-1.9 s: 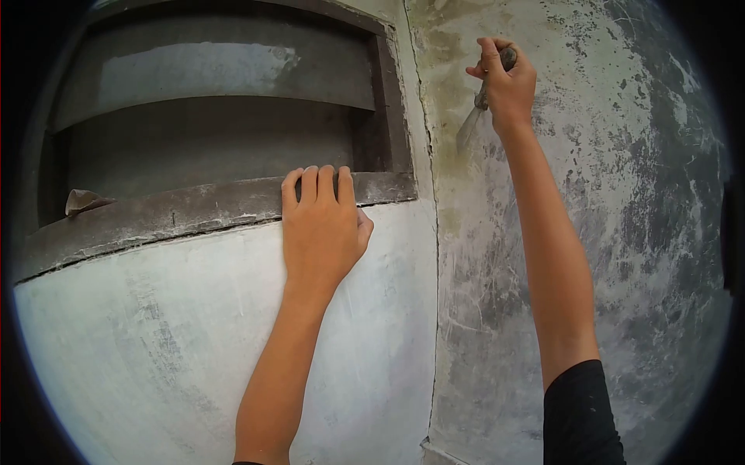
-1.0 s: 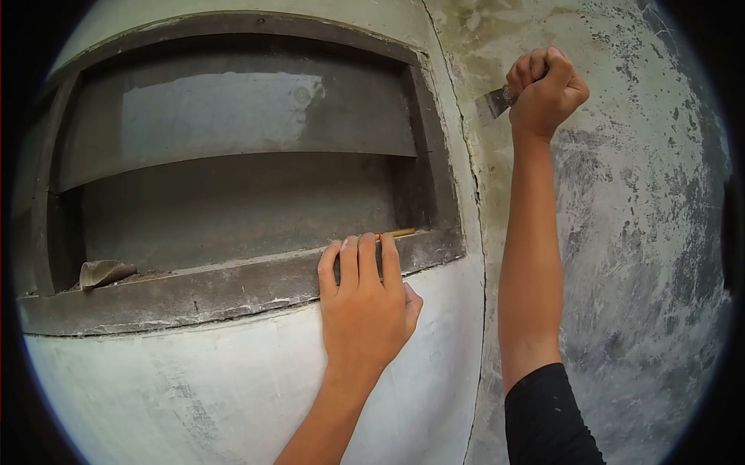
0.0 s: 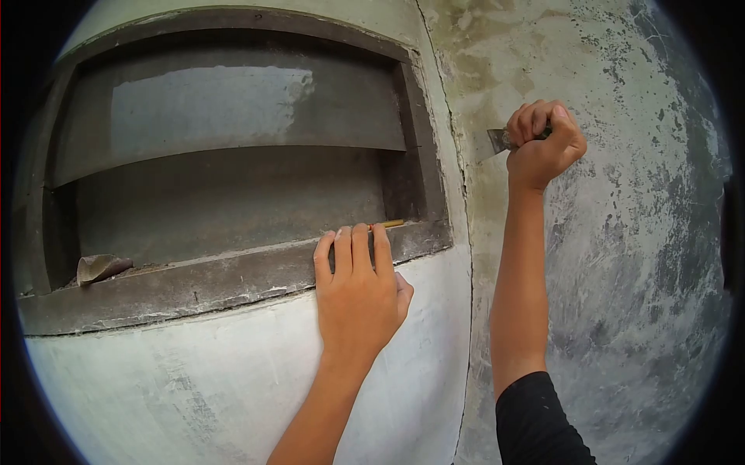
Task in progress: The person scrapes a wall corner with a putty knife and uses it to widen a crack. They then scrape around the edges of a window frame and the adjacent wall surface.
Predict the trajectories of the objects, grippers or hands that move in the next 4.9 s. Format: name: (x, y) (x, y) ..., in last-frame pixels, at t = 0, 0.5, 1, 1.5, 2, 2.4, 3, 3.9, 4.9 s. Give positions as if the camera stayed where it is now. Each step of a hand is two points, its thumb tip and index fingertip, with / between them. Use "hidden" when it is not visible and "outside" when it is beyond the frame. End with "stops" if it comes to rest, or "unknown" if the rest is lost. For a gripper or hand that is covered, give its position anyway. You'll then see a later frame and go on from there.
putty knife with green and black handle: (508, 137) (484, 105) (483, 115) (474, 119) (489, 89) (507, 92) (481, 103) (484, 207) (505, 216)
right hand: (550, 105)/(534, 131) (526, 61)/(509, 83) (516, 67)/(504, 87) (501, 60)/(490, 83) (531, 47)/(511, 66) (543, 63)/(522, 72) (518, 57)/(499, 69) (535, 172)/(511, 191) (556, 192)/(533, 210)

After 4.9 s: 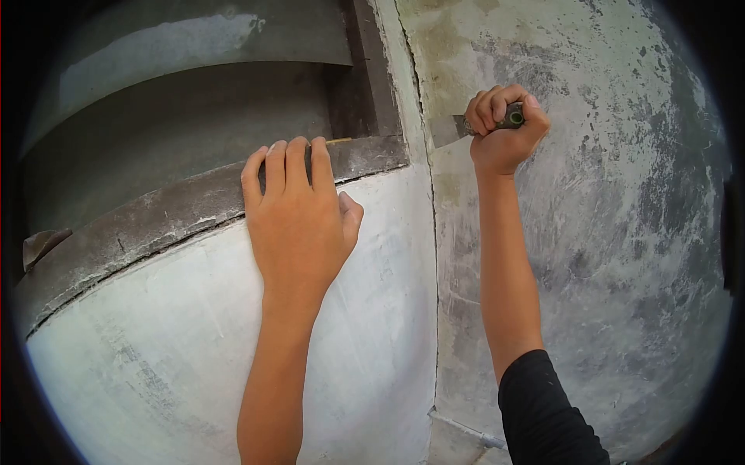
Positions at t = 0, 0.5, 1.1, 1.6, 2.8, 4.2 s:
putty knife with green and black handle: (468, 124) (455, 143) (466, 152) (474, 149) (480, 207) hidden
right hand: (528, 100)/(500, 118) (511, 120)/(480, 139) (539, 149)/(502, 157) (552, 144)/(514, 153) (535, 207)/(507, 219) unknown

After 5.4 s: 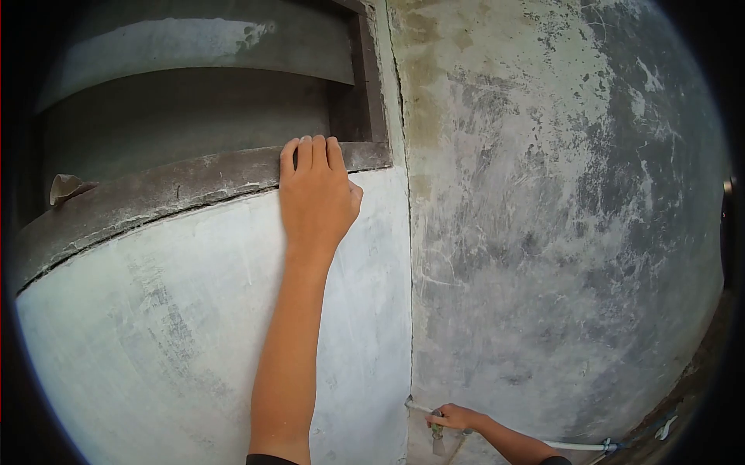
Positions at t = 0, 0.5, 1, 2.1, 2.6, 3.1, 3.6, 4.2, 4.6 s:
putty knife with green and black handle: (436, 428) hidden hidden (478, 263) (450, 133) (416, 41) (414, 36) (398, 28) (400, 22)

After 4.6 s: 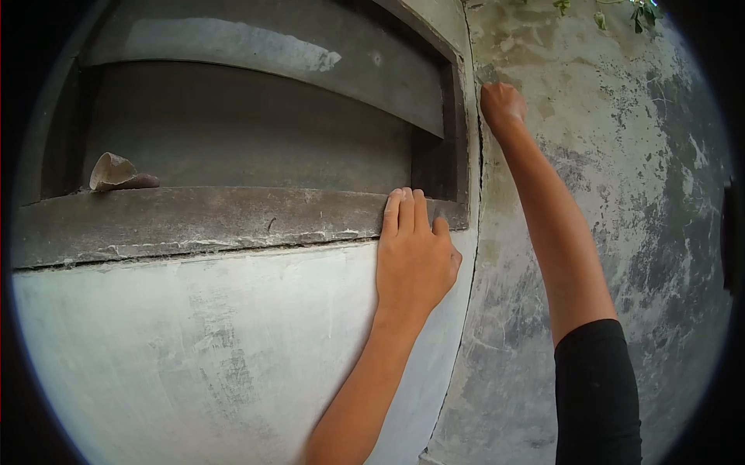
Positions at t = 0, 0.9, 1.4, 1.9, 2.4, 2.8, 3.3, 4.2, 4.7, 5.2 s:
putty knife with green and black handle: (488, 80) (494, 75) (495, 434) outside outside outside (477, 446) (469, 413) (470, 448) (471, 459)
left hand: (444, 242)/(431, 228) (446, 241)/(433, 225) (447, 241)/(433, 233) (483, 297)/(482, 291) unknown
right hand: (491, 99)/(488, 98) (497, 90)/(491, 86) (503, 446)/(497, 420) outside outside outside (476, 459)/(475, 441) (469, 425)/(470, 406) (461, 464)/(465, 446) outside

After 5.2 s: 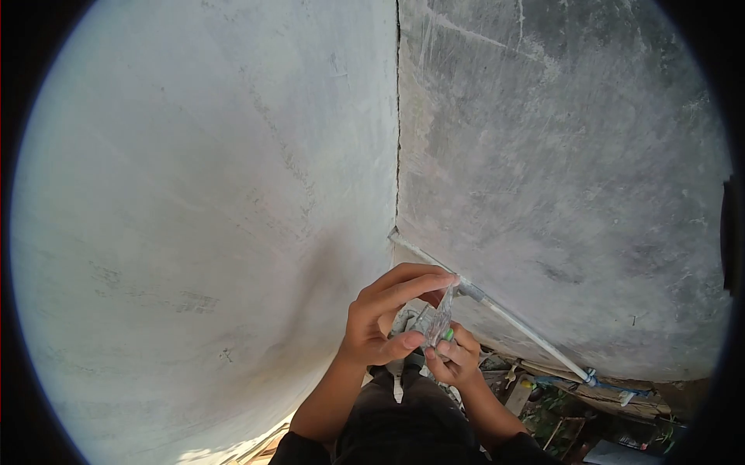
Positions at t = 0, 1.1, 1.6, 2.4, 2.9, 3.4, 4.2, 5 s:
putty knife with green and black handle: (440, 328) (434, 347) (444, 290) (425, 238) (421, 230) (427, 228) (423, 237) (421, 230)
left hand: (420, 347)/(438, 269) (416, 365)/(419, 343) (427, 276)/(426, 240) (423, 219)/(408, 187) (414, 206)/(402, 185) (421, 214)/(407, 186) (398, 234)/(402, 194) (407, 220)/(406, 181)
right hand: (421, 350)/(428, 343) (423, 358)/(431, 329) (448, 301)/(444, 273) (425, 243)/(420, 218) (422, 240)/(417, 215) (430, 246)/(426, 216) (441, 256)/(421, 225) (427, 241)/(418, 215)

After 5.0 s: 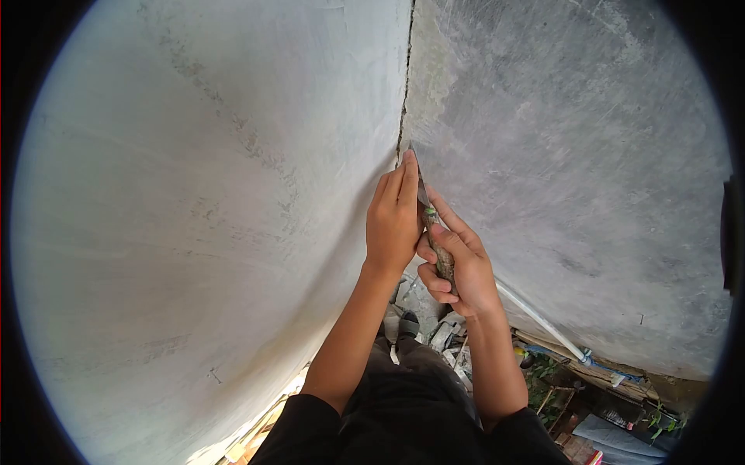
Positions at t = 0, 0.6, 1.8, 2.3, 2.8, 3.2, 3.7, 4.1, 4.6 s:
putty knife with green and black handle: (428, 212) (435, 209) (431, 206) (434, 199) (433, 202) (445, 226) (455, 211) (456, 209) (451, 205)
left hand: (411, 197)/(410, 152) (420, 199)/(415, 156) (413, 190)/(414, 150) (416, 184)/(417, 149) (412, 178)/(415, 143) (420, 200)/(432, 154) (434, 191)/(449, 152) (438, 177)/(445, 139) (440, 180)/(451, 140)
right hand: (438, 227)/(426, 193) (445, 228)/(431, 194) (438, 225)/(425, 187) (443, 226)/(430, 186) (440, 222)/(427, 178) (443, 250)/(449, 198) (454, 230)/(459, 186) (453, 221)/(456, 176) (450, 223)/(457, 178)

